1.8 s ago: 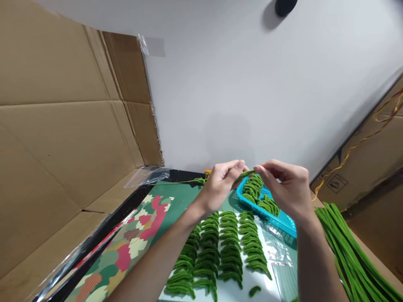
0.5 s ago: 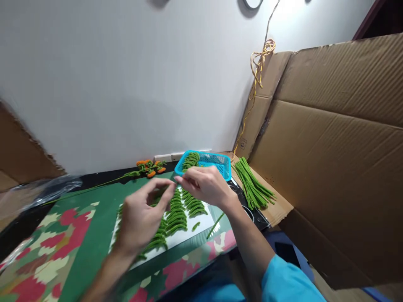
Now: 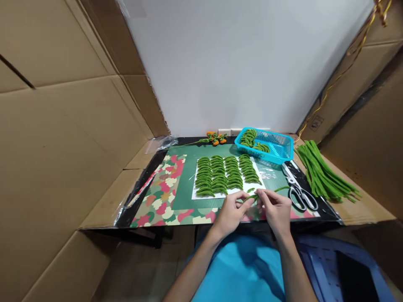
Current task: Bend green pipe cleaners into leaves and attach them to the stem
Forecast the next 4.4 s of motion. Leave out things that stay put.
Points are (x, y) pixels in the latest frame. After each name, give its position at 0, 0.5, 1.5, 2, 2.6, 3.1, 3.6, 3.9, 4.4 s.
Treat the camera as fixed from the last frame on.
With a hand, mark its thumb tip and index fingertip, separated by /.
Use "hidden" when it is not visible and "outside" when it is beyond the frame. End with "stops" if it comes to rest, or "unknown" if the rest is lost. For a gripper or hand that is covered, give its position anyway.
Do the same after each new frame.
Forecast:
green pipe cleaner leaf: (251, 199) (252, 196) (252, 195) (248, 191) (238, 199) (239, 199) (237, 199) (247, 197) (250, 194)
left hand: (258, 199)/(253, 205) (256, 199)/(247, 211) (251, 197)/(244, 206) (248, 192)/(244, 197) (251, 196)/(248, 196) (250, 196)/(248, 197) (246, 196)/(245, 198) (249, 198)/(252, 198) (251, 195)/(249, 204)
right hand: (257, 189)/(253, 194) (254, 190)/(251, 190) (257, 190)/(251, 189) (255, 190)/(253, 188) (251, 195)/(248, 202) (250, 194)/(249, 205) (250, 193)/(250, 204) (255, 190)/(255, 202) (261, 190)/(260, 197)

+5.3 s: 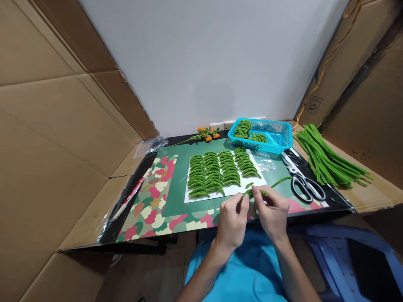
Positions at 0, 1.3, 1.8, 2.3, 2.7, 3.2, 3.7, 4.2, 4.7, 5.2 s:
left hand: (248, 195)/(246, 214) (250, 194)/(251, 211) (248, 193)/(248, 214) (257, 202)/(251, 223) (256, 199)/(256, 220) (248, 194)/(247, 211) unknown
right hand: (253, 189)/(252, 198) (259, 190)/(255, 181) (251, 190)/(252, 179) (255, 189)/(251, 190) (260, 188)/(255, 187) (253, 189)/(250, 185) (262, 187)/(261, 183) (256, 184)/(256, 189) (254, 200)/(250, 200) (259, 202)/(254, 206)

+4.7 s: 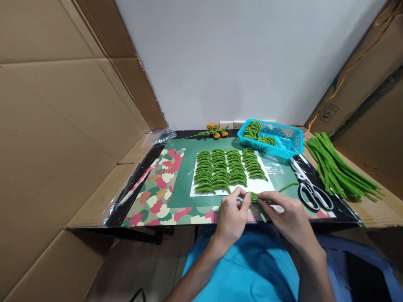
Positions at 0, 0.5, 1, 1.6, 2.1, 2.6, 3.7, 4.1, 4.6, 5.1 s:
green pipe cleaner leaf: (254, 197) (254, 197) (252, 197) (257, 195) (257, 181) stops
long green pipe cleaner: (286, 187) (286, 187) (286, 187) (286, 187) (286, 187) hidden (271, 199) (262, 195) (269, 193) (277, 204)
left hand: (251, 193)/(249, 203) (255, 198)/(249, 198) (255, 198)/(257, 197) (254, 198)/(257, 197) (251, 198)/(260, 193) (253, 201)/(262, 199) (259, 203)/(265, 199) (255, 207)/(261, 204) (257, 197)/(261, 202) (261, 196)/(257, 207)
right hand: (261, 200)/(256, 200) (266, 202)/(261, 206) (264, 203)/(258, 202) (261, 199)/(256, 192) (261, 180)/(258, 182) (262, 177)/(259, 178) (278, 190)/(272, 196) (267, 195)/(266, 201) (271, 192)/(268, 192) (269, 194)/(267, 194)

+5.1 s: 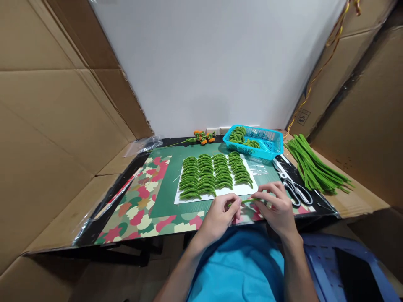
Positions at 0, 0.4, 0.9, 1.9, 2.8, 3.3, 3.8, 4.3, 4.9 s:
long green pipe cleaner: (249, 200) (247, 202) (245, 209) (238, 209) (249, 200) stops
left hand: (245, 198)/(243, 210) (244, 200)/(244, 206) (246, 202)/(243, 210) (234, 193)/(235, 203) (245, 205)/(251, 213) (247, 209)/(246, 225) stops
right hand: (254, 196)/(252, 196) (252, 197)/(250, 201) (251, 196)/(259, 209) (251, 203)/(257, 214) (261, 195)/(260, 208) stops

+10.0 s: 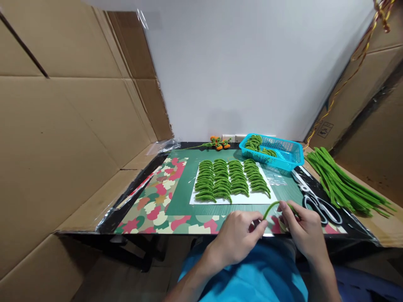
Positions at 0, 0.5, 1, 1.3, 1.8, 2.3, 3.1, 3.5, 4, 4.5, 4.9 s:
long green pipe cleaner: (274, 204) (269, 201) (269, 200) (278, 189) (266, 205) (275, 200) (277, 210) (276, 213) (275, 200) (271, 198) (266, 198)
left hand: (268, 221)/(262, 236) (260, 208)/(262, 220) (260, 208)/(259, 219) (256, 202)/(256, 214) (259, 208)/(254, 185) (259, 208)/(262, 223) (263, 212)/(262, 228) (266, 216)/(262, 234) (264, 212)/(264, 229) (266, 213)/(268, 228) (269, 214)/(265, 231)
right hand: (279, 205)/(280, 218) (278, 204)/(278, 216) (277, 204)/(278, 216) (278, 203)/(279, 217) (272, 212)/(276, 230) (289, 203)/(282, 216) (298, 213)/(288, 230) (291, 226)/(274, 227) (274, 209)/(269, 204) (271, 206)/(266, 205) (270, 206)/(264, 204)

